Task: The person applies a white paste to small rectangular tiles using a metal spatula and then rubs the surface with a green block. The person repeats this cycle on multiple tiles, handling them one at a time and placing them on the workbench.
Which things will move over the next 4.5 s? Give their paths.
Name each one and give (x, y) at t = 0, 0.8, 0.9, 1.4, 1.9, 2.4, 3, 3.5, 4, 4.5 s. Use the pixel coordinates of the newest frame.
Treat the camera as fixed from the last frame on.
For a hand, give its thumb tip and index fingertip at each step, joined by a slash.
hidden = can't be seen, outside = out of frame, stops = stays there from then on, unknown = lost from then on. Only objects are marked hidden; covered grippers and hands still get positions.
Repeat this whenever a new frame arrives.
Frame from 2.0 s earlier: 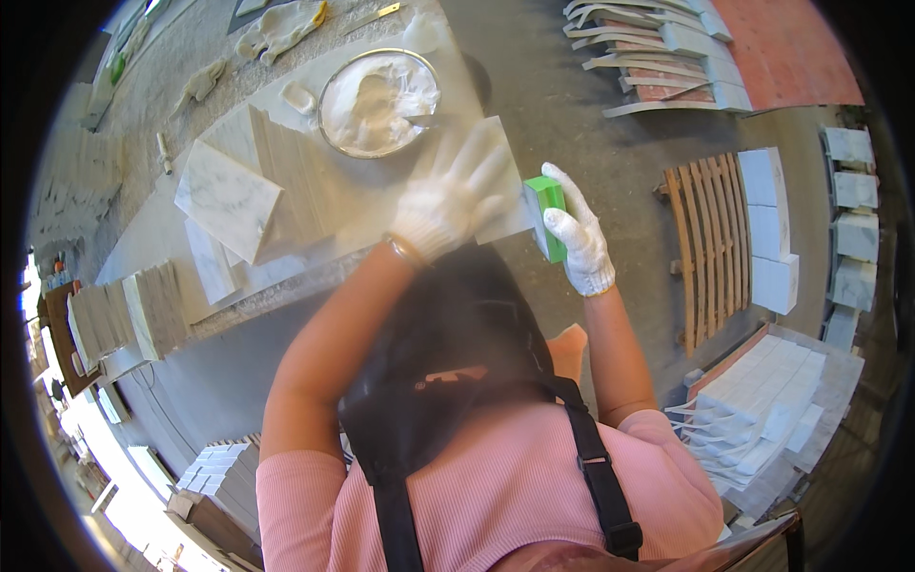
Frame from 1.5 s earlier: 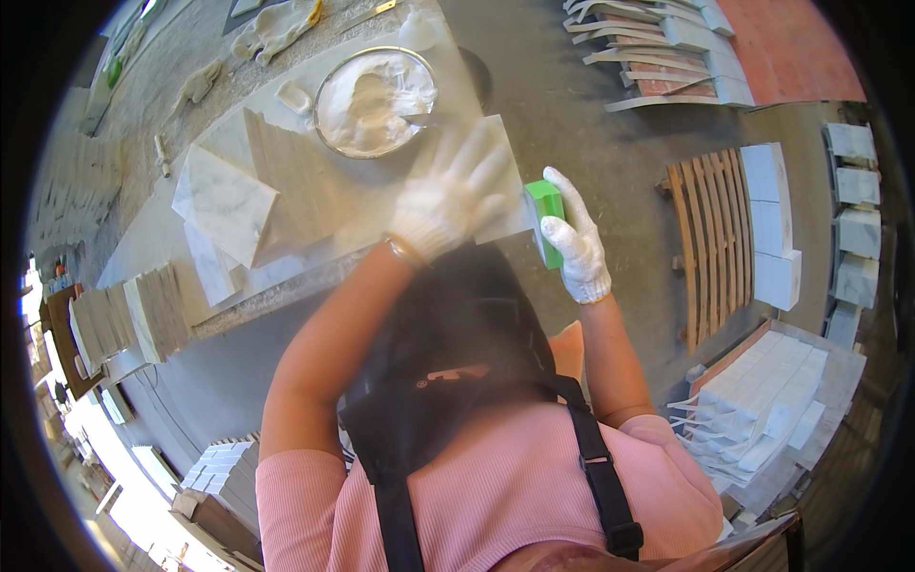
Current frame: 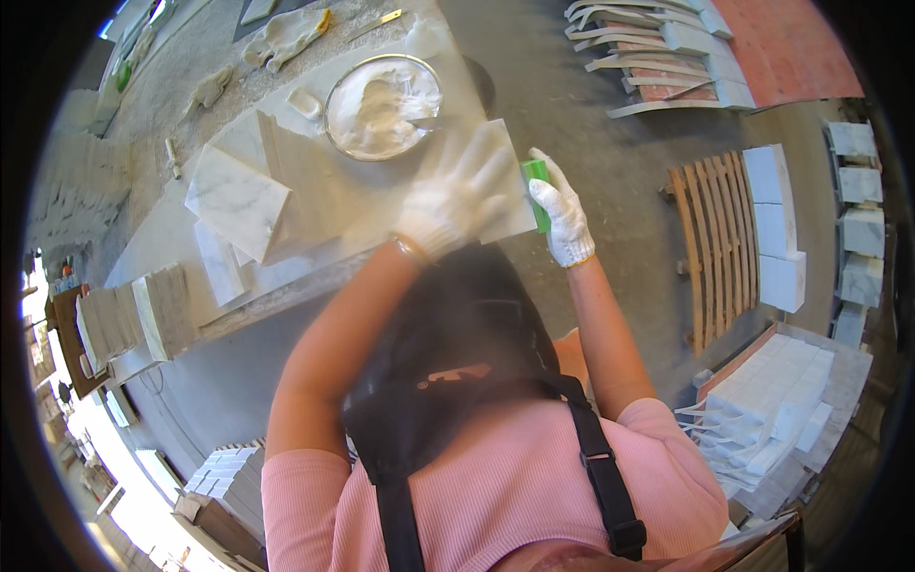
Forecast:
green sanding block: (536, 194) (544, 219) (537, 195) (535, 185) (388, 205) (368, 212) stops
white marble tile: (489, 186) (486, 186) (489, 186) (489, 186) (475, 159) (473, 153) (489, 186) (512, 206) (516, 220) (508, 301)
left hand: (496, 201)/(508, 154) (501, 200)/(507, 150) (502, 196)/(506, 147) (499, 199)/(511, 146) (398, 193)/(400, 143) (510, 181)/(511, 141) (496, 184)/(496, 143) (509, 204)/(522, 161) (513, 214)/(507, 199) (511, 273)/(504, 262)
right hand: (535, 189)/(535, 157) (539, 220)/(546, 173) (534, 190)/(537, 153) (532, 180)/(540, 148) (389, 233)/(372, 169) (442, 196)/(440, 158) (530, 221)/(525, 212) (536, 219)/(544, 203) (538, 237)/(549, 218) (579, 257)/(566, 241)

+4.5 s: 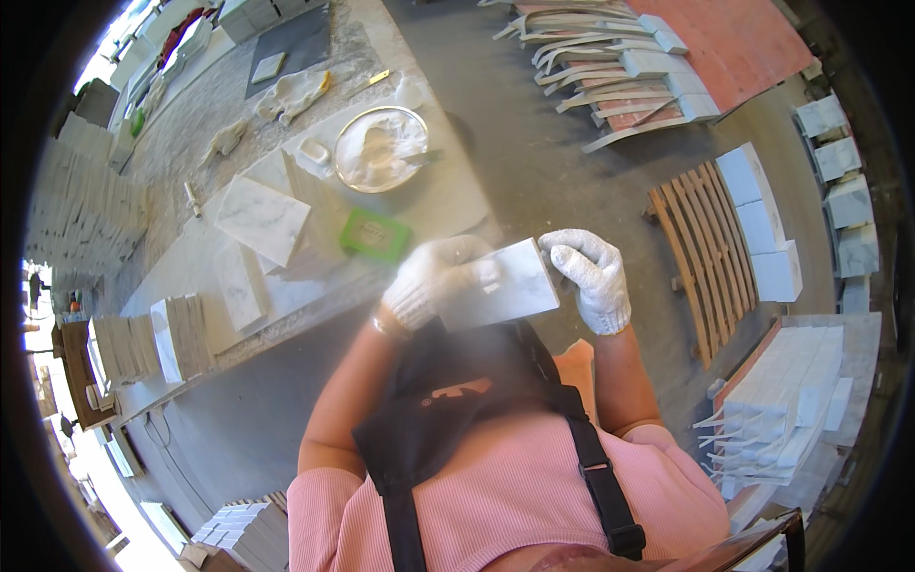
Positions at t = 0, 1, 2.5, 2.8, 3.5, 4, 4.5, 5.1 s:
white marble tile: (496, 286) (314, 299) (167, 341) stops
white marble tile: (263, 220) (263, 220) (263, 220) (264, 220) (293, 326) (351, 300) (429, 288) (432, 286)
left hand: (498, 271)/(492, 268) (286, 290)/(298, 284) (368, 303)/(346, 258) (288, 276)/(258, 259) (315, 305)/(327, 264) (369, 280)/(381, 247) (409, 275)/(427, 253) (406, 278)/(428, 263)
right hand: (553, 249)/(542, 240) (533, 228)/(517, 230) (384, 194)/(378, 183) (332, 190)/(339, 194) (416, 276)/(420, 274) (439, 319)/(450, 230) (481, 283)/(464, 279) (480, 285)/(465, 280)

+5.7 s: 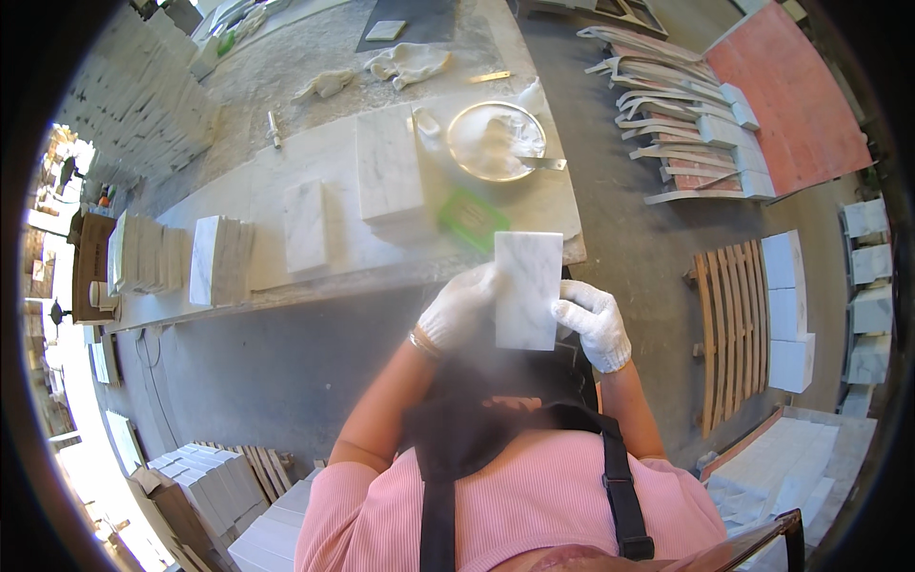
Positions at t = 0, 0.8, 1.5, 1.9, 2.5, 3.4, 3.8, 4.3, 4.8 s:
white marble tile: (526, 290) (460, 283) (305, 222) (301, 229) stops
white marble tile: (389, 163) (389, 163) (389, 163) (389, 163) (389, 163) (396, 179) (406, 208) (437, 214) (494, 263)
left hand: (502, 273)/(516, 274) (425, 285)/(443, 260) (288, 218)/(290, 202) (313, 186)/(304, 164) (440, 243)/(444, 189) (381, 265)/(380, 233) (379, 274)/(402, 245) (430, 265)/(440, 241) (439, 266)/(446, 241)
right hand: (554, 308)/(542, 292) (519, 250)/(504, 243) (541, 254)/(527, 243) (515, 254)/(502, 243) (525, 258)/(512, 250) (468, 243)/(452, 203) (477, 238)/(453, 225) (488, 254)/(470, 234) (557, 301)/(544, 276)

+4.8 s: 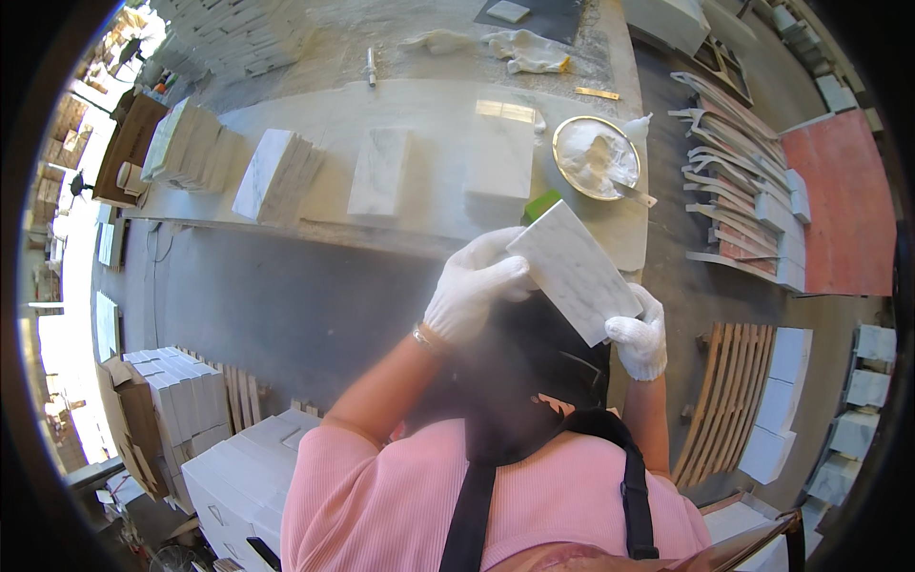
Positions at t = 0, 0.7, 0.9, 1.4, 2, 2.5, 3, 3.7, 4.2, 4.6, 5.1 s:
white marble tile: (575, 272) (579, 285) (584, 281) (608, 246) (613, 215) (608, 196) stops
metal spatula blade: (636, 194) (636, 194) (636, 194) (636, 192) (624, 179) (617, 164) (626, 162) (630, 152) (626, 162) (637, 162) (638, 156)
left hand: (524, 257)/(529, 235) (499, 263)/(497, 242) (526, 280)/(530, 226) (592, 248)/(583, 233) (592, 224)/(579, 211) (589, 210)/(579, 204) (588, 211)/(575, 199) (589, 213)/(575, 202) stops
right hand: (609, 325)/(603, 298) (612, 324)/(606, 299) (607, 299)/(600, 283) (648, 221)/(645, 212) (630, 191)/(631, 181) (629, 170)/(624, 167) (644, 172)/(638, 165) (648, 175)/(644, 161) (644, 181)/(638, 173) (652, 185)/(647, 175) (647, 153)/(660, 143)

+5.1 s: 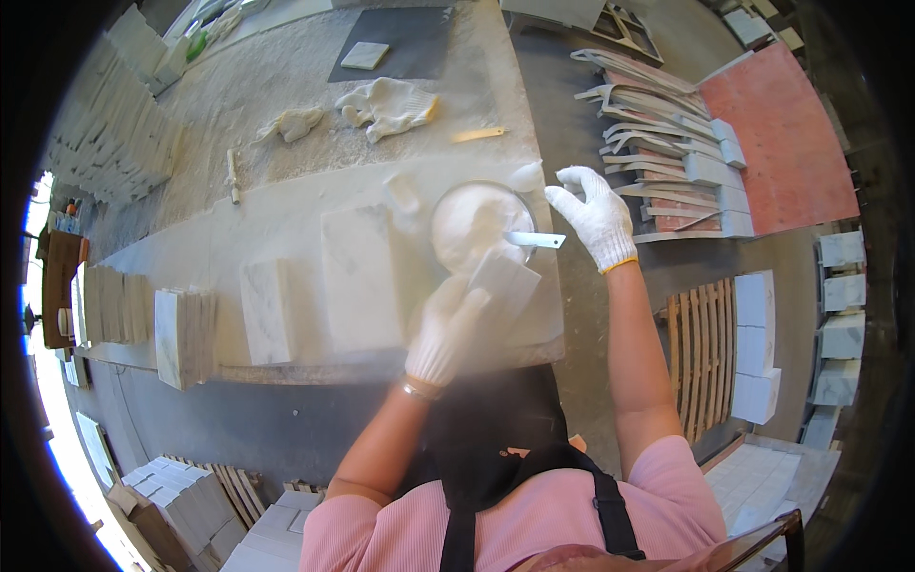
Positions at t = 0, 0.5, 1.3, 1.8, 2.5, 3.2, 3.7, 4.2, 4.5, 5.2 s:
metal spatula blade: (536, 239) (536, 239) (536, 239) (536, 239) (536, 239) (536, 239) (520, 236) (516, 230) (516, 233) (516, 238)
small white glue bottle: (526, 176) (559, 183) (547, 254) (546, 254) (546, 252) (523, 177) stops
right hand: (546, 195)/(561, 174) (547, 199)/(548, 175) (539, 269)/(536, 250) (540, 270)/(535, 251) (543, 266)/(537, 248) (523, 192)/(519, 167) (534, 233)/(540, 216) (537, 221)/(537, 211) (552, 222)/(549, 211) (556, 229)/(556, 214)

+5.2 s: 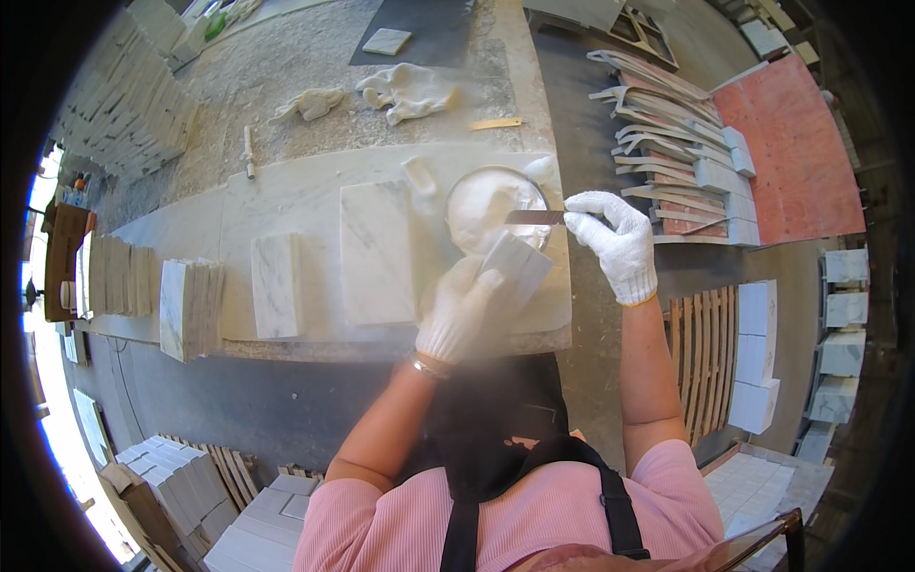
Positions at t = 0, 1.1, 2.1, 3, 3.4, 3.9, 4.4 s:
small white glue bottle: (539, 167) (539, 167) (566, 238) (559, 244) (559, 243) (564, 237) (562, 149)
right hand: (570, 217)/(570, 203) (556, 204)/(558, 197) (566, 253)/(561, 229) (557, 258)/(553, 237) (556, 257)/(552, 236) (563, 248)/(557, 228) (557, 160)/(561, 141)

